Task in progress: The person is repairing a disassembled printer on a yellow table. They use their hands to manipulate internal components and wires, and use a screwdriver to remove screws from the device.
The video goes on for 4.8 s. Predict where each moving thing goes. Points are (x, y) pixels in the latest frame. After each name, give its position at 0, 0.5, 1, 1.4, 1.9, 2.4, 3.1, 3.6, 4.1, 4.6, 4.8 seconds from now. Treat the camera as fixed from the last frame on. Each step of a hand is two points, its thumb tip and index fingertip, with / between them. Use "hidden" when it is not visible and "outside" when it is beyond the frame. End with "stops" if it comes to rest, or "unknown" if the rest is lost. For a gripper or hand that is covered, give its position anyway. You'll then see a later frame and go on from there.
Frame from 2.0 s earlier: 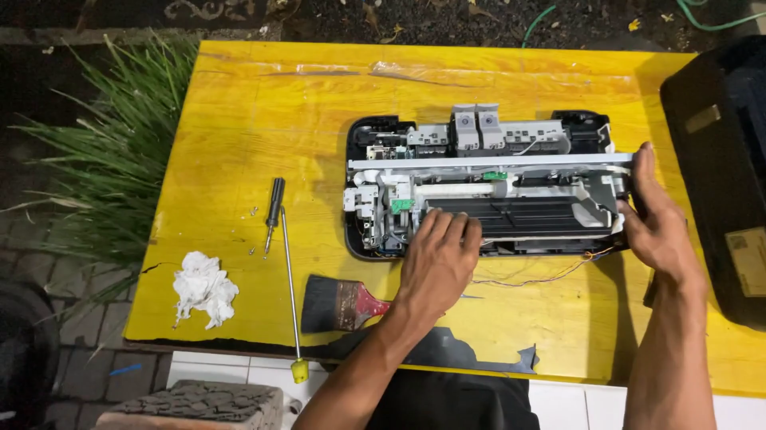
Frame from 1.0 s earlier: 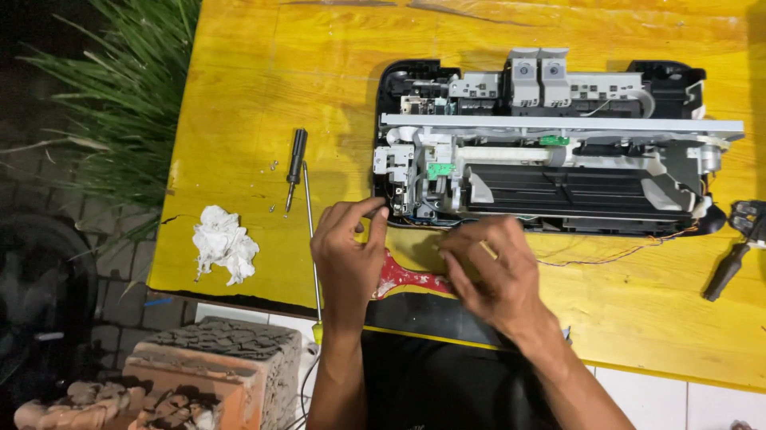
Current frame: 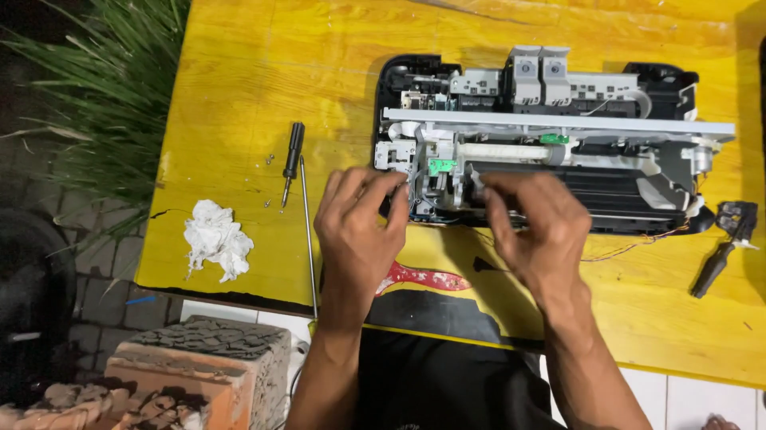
long gray ribbon cable: (498, 136) (498, 136) (498, 136) (438, 128) (431, 130) stops
left hand: (402, 187)/(404, 178) (426, 144)/(413, 144) (421, 139)/(412, 146) (411, 139)/(402, 143) (407, 143)/(399, 130) (406, 145)/(400, 136) (402, 141)/(402, 138) (402, 135)/(401, 133) (403, 142)/(404, 140) (400, 141)/(397, 133) (397, 144)/(401, 139)
right hand: (488, 190)/(483, 184) (489, 174)/(484, 170) (476, 154)/(470, 138) (449, 134)/(444, 130) (450, 126)/(445, 126) (444, 131)/(447, 134) (446, 132)/(446, 130) (449, 127)/(447, 128) (450, 129)/(446, 130) stops

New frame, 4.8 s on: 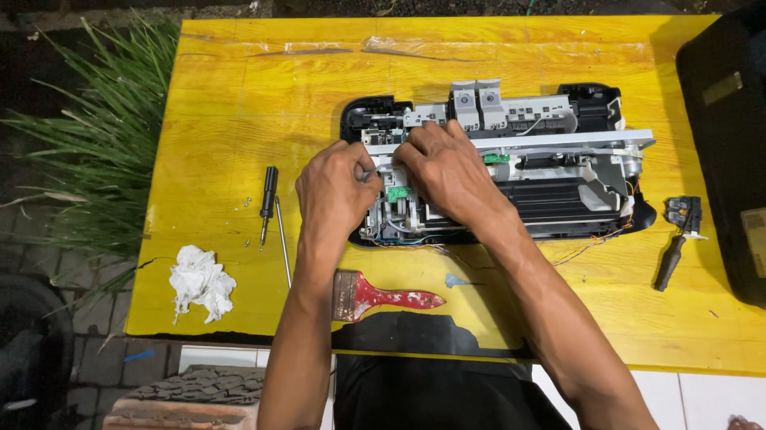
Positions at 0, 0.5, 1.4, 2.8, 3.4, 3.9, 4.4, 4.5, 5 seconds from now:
long gray ribbon cable: (387, 164) (387, 165) (420, 172) (451, 165) stops
left hand: (365, 180)/(368, 175) (364, 179)/(373, 181) (399, 207)/(396, 203) (392, 165)/(402, 162) (383, 164)/(390, 156) (368, 246)/(362, 231) (372, 248)/(369, 235) (371, 247)/(370, 235) (367, 243)/(373, 242)
right hand: (415, 167)/(407, 166) (404, 166)/(407, 166) (421, 185)/(426, 182) (436, 190)/(437, 189) (445, 192)/(430, 179) (428, 220)/(423, 212) (398, 264)/(384, 235) (397, 261)/(381, 232) (392, 253)/(385, 234)

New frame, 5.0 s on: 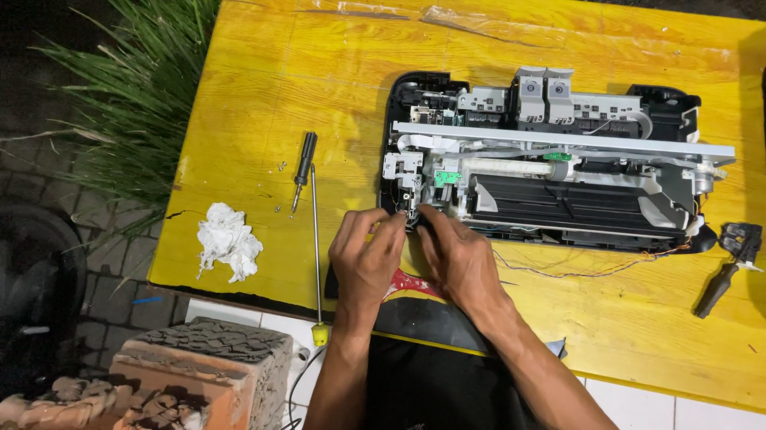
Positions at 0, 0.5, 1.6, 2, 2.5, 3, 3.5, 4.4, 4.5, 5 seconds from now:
left hand: (397, 217)/(406, 216) (398, 218)/(403, 226) (397, 216)/(402, 214) (401, 222)/(399, 213) (397, 214)/(393, 214) (395, 221)/(394, 213) (383, 222)/(385, 219) (392, 242)/(393, 229) (400, 237)/(398, 224) (399, 235)/(397, 224)
right hand: (421, 231)/(416, 210) (419, 222)/(417, 215) (416, 234)/(410, 230) (413, 238)/(406, 230) (412, 239)/(410, 234) (409, 223)/(396, 209) (415, 223)/(404, 216) (436, 248)/(431, 242) (434, 247)/(429, 242) (424, 247)/(419, 220)

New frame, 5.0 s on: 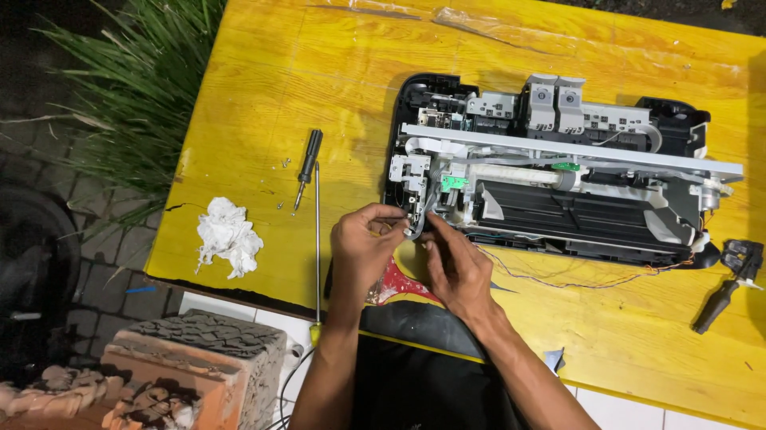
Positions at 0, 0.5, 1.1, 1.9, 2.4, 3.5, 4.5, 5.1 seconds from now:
long gray ribbon cable: (503, 161) (501, 166) (498, 178) (527, 260) (582, 177) (595, 182) (590, 186) (584, 184)
left hand: (404, 229)/(403, 218) (389, 223)/(390, 219) (431, 280)/(431, 265) (569, 176)/(569, 161) (555, 174)/(570, 155) (565, 176)/(574, 172) (546, 186)/(560, 179) (545, 188)/(566, 172)
right hand: (430, 243)/(427, 215) (430, 247)/(427, 224) (457, 272)/(440, 253) (522, 275)/(512, 269) (593, 247)/(589, 232) (573, 252)/(584, 235) (612, 206)/(616, 185) (595, 210)/(596, 189)

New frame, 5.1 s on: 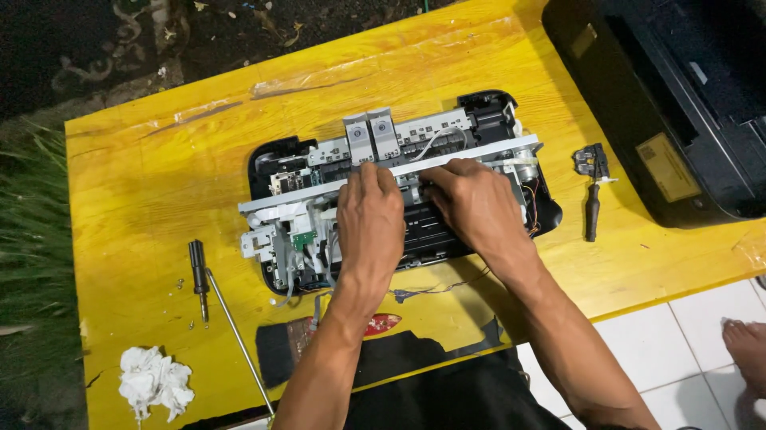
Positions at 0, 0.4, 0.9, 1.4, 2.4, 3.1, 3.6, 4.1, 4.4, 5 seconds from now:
long gray ribbon cable: (409, 183) (416, 188) (532, 243) (504, 295) (446, 304) (360, 324) (346, 320) stops
left hand: (378, 203)/(386, 182) (399, 210)/(403, 198) (494, 299)/(495, 279) (425, 324)/(441, 306) (351, 304)/(343, 309) (291, 306)/(285, 300) (285, 265)/(271, 252) (291, 255)/(285, 254) stops
right hand: (435, 196)/(425, 179) (433, 191)/(431, 180) (560, 242)/(547, 230) (516, 280)/(530, 274) (448, 256)/(456, 263) (323, 258)/(322, 248) (310, 239)/(300, 233) (321, 237)/(304, 231) (322, 238)/(306, 235) (401, 221)/(422, 243)

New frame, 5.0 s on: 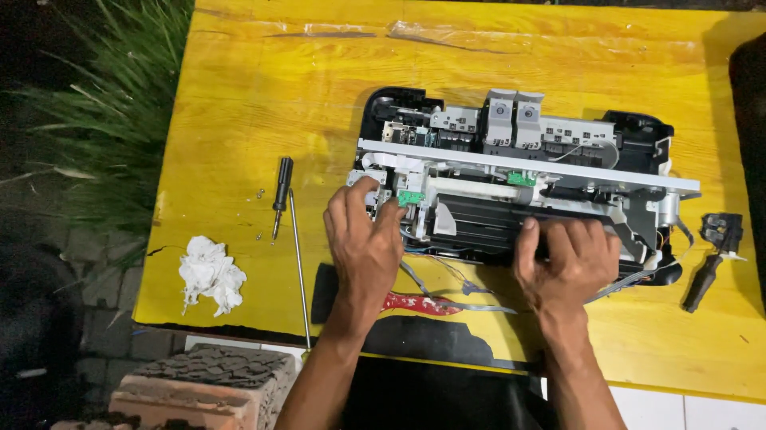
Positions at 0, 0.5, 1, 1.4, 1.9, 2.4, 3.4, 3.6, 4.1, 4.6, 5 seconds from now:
disassembled printer chassis: (515, 189) (529, 177) (530, 170) stops
left hand: (407, 204)/(396, 201) (421, 209)/(410, 207) (425, 216)/(420, 214) (422, 213)/(422, 214) (429, 214)/(414, 204) (423, 212)/(416, 210) (425, 211)/(416, 210) (425, 211)/(420, 213) stops
right hand: (536, 216)/(543, 245) (568, 207)/(580, 242) (491, 237)/(501, 216) (463, 224)/(468, 207) (465, 225)/(469, 211) (462, 227)/(467, 212) (470, 206)/(454, 197) (468, 209)/(451, 198) (456, 212)/(444, 199) (451, 212)/(445, 200) (448, 212)/(449, 199)

